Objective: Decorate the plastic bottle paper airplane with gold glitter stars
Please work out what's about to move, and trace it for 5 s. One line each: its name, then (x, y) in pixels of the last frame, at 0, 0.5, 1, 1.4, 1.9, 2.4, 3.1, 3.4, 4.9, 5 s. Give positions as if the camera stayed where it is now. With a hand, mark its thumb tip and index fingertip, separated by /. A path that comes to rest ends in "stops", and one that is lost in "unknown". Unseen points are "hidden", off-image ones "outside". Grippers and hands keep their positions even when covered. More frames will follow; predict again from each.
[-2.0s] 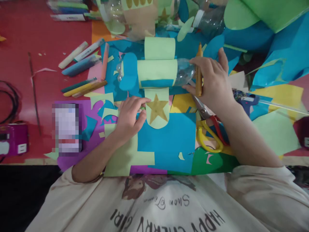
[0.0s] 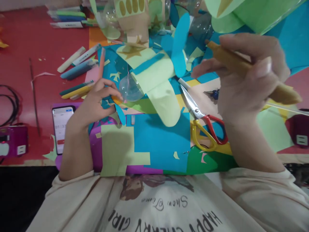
plastic bottle airplane with paper wings: (154, 74) (158, 80) stops
gold marker pen: (183, 95) (187, 97) (183, 95) (185, 94) (183, 104) (167, 106) (168, 107) (175, 106) (190, 111) (188, 111)
left hand: (120, 104)/(122, 100) (121, 88)/(123, 89) (142, 109)/(147, 104) (153, 125)/(157, 114) (158, 133)/(162, 122) (160, 134)/(164, 126) stops

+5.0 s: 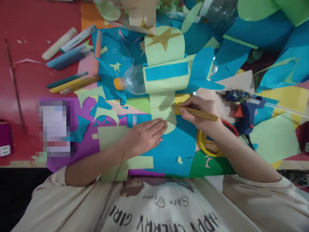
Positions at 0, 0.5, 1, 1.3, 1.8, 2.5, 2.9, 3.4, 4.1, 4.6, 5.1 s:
gold marker pen: (197, 113) (194, 113) (191, 113) (194, 112) (208, 111) (195, 118) (187, 129) (179, 137) (189, 127) (182, 111) (180, 109)
left hand: (163, 137)/(167, 127) (163, 137)/(167, 127) (163, 136)/(167, 127) (163, 136)/(167, 127) (162, 135)/(166, 128) (157, 128)/(162, 127) (157, 127)/(159, 114) (157, 130)/(159, 114) (158, 133)/(159, 117) (158, 132)/(162, 122) (159, 132)/(163, 122)
right hand: (179, 110)/(181, 111) (176, 110)/(177, 111) (173, 112)/(174, 110) (176, 109)/(179, 112) (183, 106)/(186, 110) (177, 113)/(181, 117) (171, 123)/(173, 126) (164, 134)/(167, 136) (169, 125)/(167, 122) (172, 113)/(167, 105) (171, 110)/(167, 103)

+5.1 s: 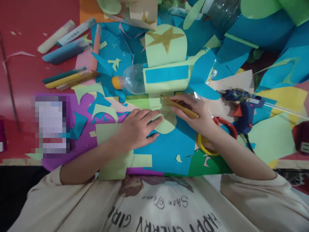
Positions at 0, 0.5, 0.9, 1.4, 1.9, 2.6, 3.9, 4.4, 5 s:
gold marker pen: (180, 107) (180, 109) (180, 113) (181, 116) (181, 121) (182, 126) (188, 114) (196, 119) (202, 119)
left hand: (158, 130)/(162, 120) (158, 130)/(162, 120) (154, 121)/(158, 109) (153, 119)/(157, 103) (152, 118)/(156, 103) (152, 118)/(157, 103) (150, 117)/(158, 102) (151, 118)/(158, 101) (150, 118)/(157, 98)
right hand: (171, 108)/(167, 101) (170, 109)/(165, 103) (170, 114)/(165, 110) (170, 117)/(165, 113) (168, 123)/(165, 122) (170, 126)/(168, 128) (176, 111)/(172, 113) (183, 117)/(190, 125) (188, 119)/(195, 127)

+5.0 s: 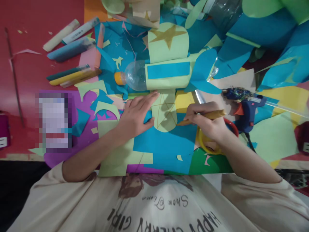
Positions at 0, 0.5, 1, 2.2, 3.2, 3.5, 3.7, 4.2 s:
gold marker pen: (203, 117) (176, 115) (173, 115) (188, 118) (204, 114) (193, 113) (192, 113) (193, 111)
right hand: (189, 116)/(195, 125) (164, 118)/(160, 113) (160, 120)/(157, 113) (175, 115)/(180, 124) (189, 111)/(190, 120) (191, 103)/(172, 95) (192, 105)/(172, 91) (193, 103)/(173, 96)

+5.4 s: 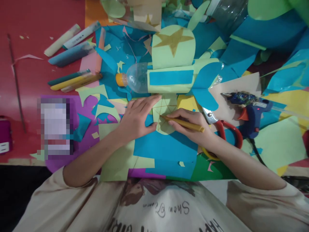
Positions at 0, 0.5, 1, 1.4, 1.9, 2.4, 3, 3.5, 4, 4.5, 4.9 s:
gold marker pen: (184, 123) (184, 126) (188, 124) (183, 131) (185, 131) (185, 130) (186, 126) (185, 121) (184, 125) (188, 126) (184, 127)
right hand: (168, 123)/(166, 123) (167, 127)/(167, 128) (168, 124)/(171, 127) (167, 130)/(169, 131) (168, 130)/(170, 133) (168, 130)/(170, 132) (163, 125)/(166, 125) (165, 119)/(170, 121) (162, 125)/(171, 130) (163, 125)/(168, 128) (163, 126)/(166, 126)

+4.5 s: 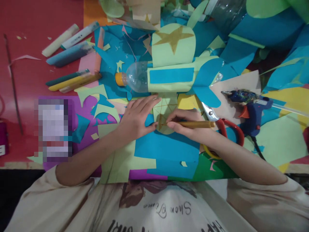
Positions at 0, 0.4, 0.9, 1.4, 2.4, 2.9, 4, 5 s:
right hand: (164, 124)/(169, 127) (164, 126)/(167, 126) (165, 124)/(170, 123) (166, 126)/(172, 130) (167, 123)/(172, 129) (167, 124)/(174, 130) (168, 121)/(174, 128) (169, 119)/(173, 126)

